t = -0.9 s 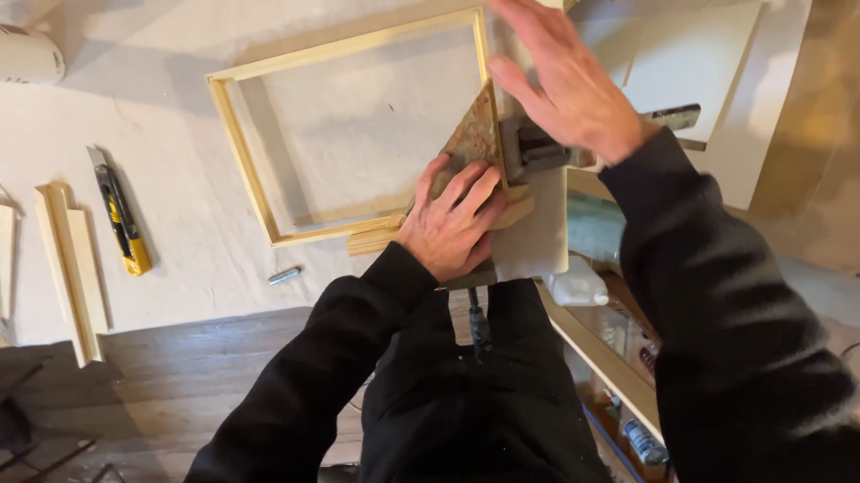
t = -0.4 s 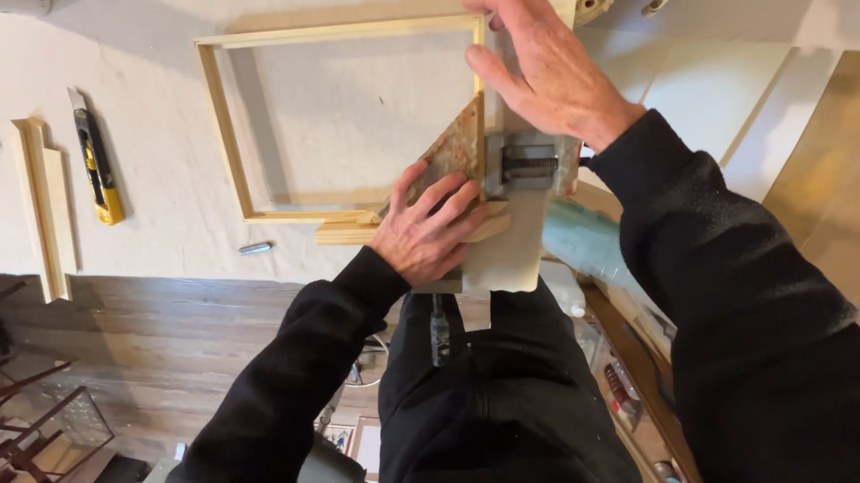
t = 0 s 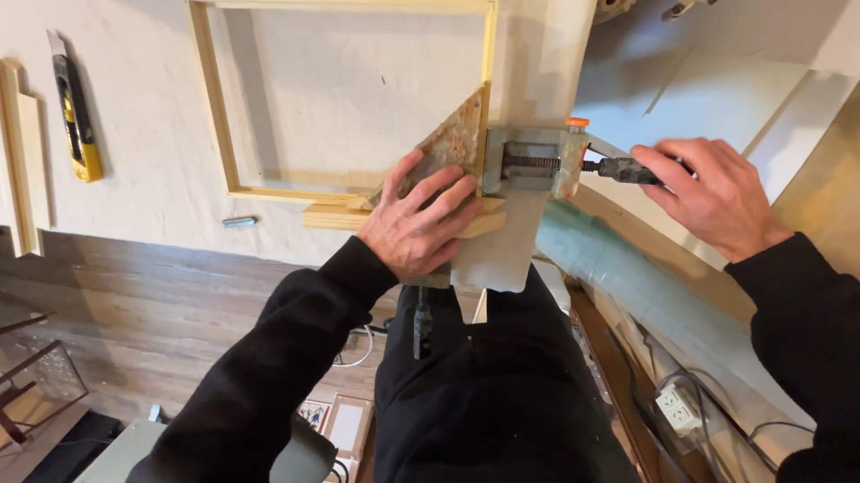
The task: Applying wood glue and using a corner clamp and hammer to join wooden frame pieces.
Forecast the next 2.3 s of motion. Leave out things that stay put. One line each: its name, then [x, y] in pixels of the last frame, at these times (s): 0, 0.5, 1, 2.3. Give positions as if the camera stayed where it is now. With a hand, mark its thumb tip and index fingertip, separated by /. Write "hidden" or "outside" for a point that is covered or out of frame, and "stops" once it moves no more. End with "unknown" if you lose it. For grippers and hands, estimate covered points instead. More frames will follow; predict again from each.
black screw handle of the corner clamp: [642, 170] [644, 167] [643, 168] [625, 166]
right hand: [640, 187]/[640, 146] [640, 165]/[630, 154] [645, 183]/[645, 154] [601, 160]/[634, 157]

